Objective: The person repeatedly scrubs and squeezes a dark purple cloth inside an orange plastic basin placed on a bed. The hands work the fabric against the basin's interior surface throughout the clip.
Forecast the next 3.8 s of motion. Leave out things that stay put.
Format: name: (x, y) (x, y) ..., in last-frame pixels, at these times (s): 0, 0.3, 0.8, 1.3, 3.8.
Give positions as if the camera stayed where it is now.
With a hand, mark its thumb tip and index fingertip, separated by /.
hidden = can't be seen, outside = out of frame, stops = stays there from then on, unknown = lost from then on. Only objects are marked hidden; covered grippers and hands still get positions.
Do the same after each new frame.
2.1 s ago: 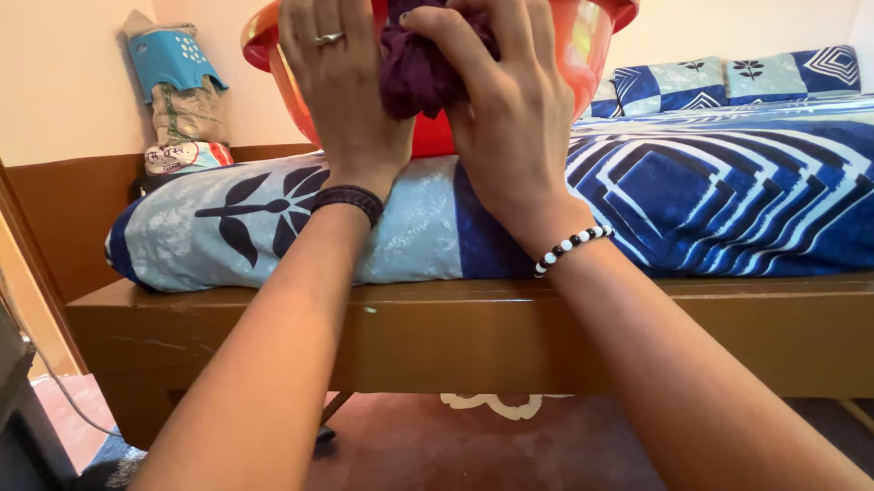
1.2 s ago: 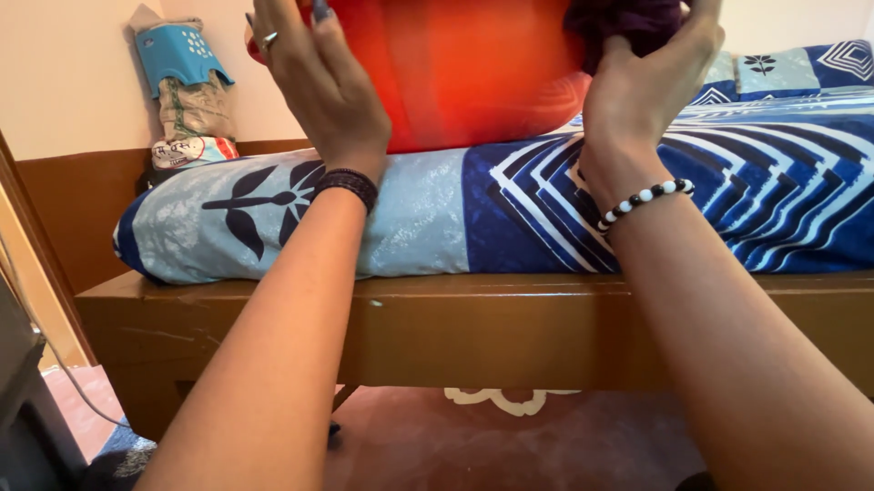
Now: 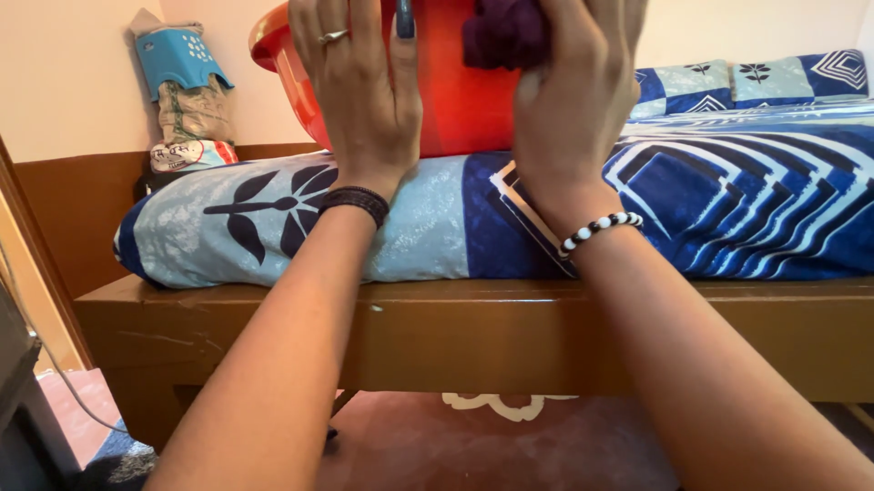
dark purple cloth: (512, 34) (585, 32) (529, 32) (462, 45) (486, 29)
right hand: (553, 56)/outside (606, 71)/(607, 10) (566, 73)/outside (484, 70)/outside (516, 49)/outside

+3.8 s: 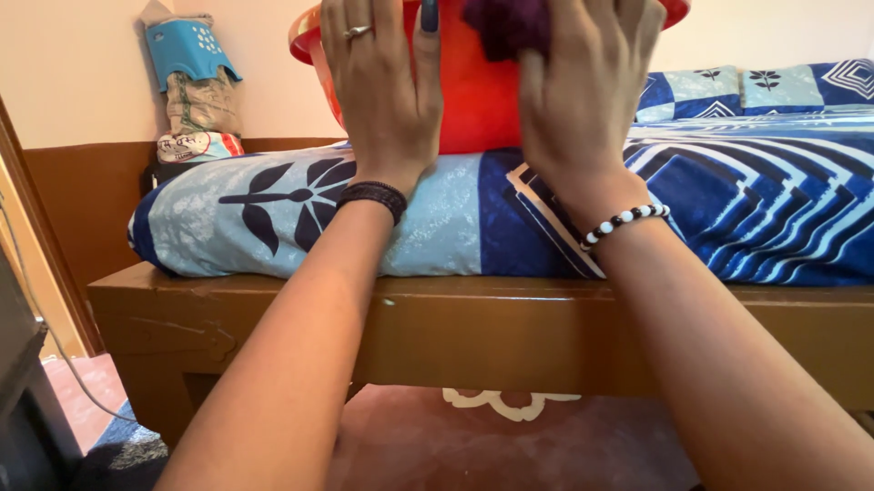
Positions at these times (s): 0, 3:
dark purple cloth: (512, 27) (559, 27)
left hand: (432, 17)/outside (452, 26)/outside
right hand: (541, 48)/outside (586, 24)/(583, 3)

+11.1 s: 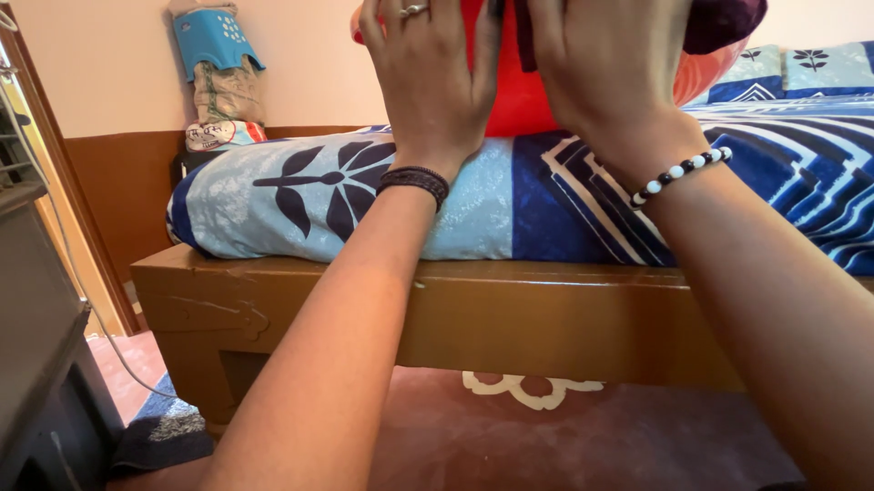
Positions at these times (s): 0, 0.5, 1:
dark purple cloth: (690, 25) (704, 26) (714, 27)

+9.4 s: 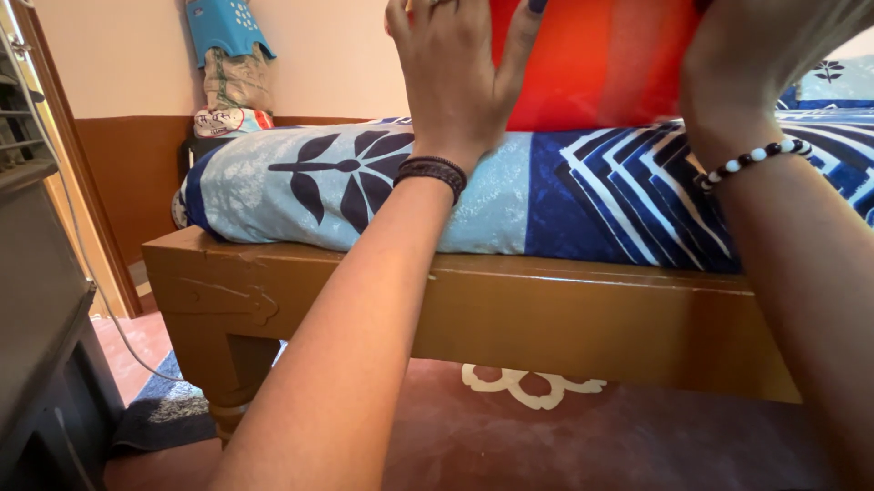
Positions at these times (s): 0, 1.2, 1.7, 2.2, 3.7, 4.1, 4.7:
dark purple cloth: hidden hidden (725, 56) (755, 59) (787, 73) (772, 46) (725, 28)
left hand: (540, 4)/outside outside outside (548, 2)/outside (530, 1)/outside (524, 1)/outside (520, 5)/outside

